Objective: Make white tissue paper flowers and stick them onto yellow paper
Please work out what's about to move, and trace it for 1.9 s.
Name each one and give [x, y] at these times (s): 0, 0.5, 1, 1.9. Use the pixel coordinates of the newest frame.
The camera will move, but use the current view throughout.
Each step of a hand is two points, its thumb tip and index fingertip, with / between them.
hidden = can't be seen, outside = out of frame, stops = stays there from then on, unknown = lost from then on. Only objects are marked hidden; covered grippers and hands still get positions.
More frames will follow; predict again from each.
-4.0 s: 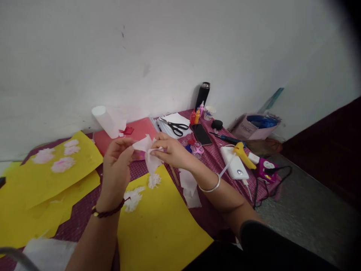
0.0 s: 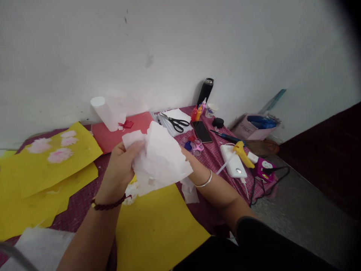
white tissue paper sheet: [159, 159] [156, 156] [156, 155] [150, 145]
left hand: [146, 142]/[144, 140] [155, 151]/[150, 149] [150, 151]/[146, 149] [142, 146]/[136, 150]

